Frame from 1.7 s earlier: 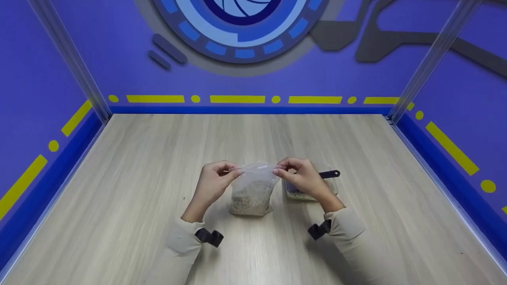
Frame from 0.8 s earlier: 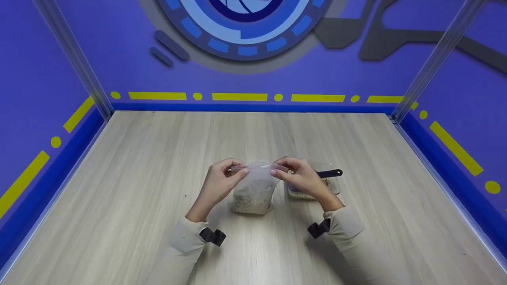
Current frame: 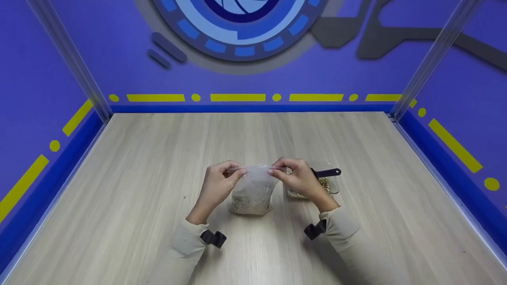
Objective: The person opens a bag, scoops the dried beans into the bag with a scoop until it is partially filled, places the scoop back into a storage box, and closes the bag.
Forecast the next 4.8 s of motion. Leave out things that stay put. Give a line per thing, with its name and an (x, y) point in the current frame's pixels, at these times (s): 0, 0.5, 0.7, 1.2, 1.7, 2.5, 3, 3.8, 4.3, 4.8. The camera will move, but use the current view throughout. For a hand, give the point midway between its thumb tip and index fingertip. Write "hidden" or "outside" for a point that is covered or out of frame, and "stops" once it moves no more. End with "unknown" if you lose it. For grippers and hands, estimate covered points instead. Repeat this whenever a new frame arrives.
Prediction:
right hand: (273, 176) (265, 173) (261, 174) (258, 175) (257, 176) (271, 177) (269, 175) stops

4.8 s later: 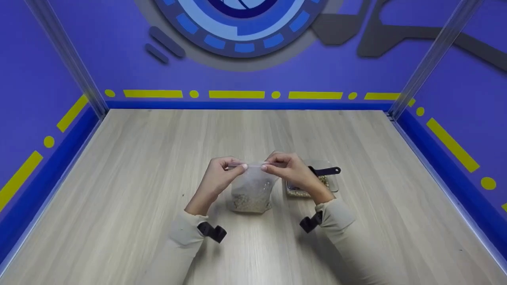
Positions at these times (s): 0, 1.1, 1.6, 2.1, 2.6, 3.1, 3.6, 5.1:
left hand: (250, 170) (252, 172) (250, 172) (246, 172) (246, 171) (241, 169) (237, 167) (232, 157)
right hand: (266, 172) (258, 173) (257, 173) (254, 173) (265, 172) (276, 169) (283, 168) (276, 157)

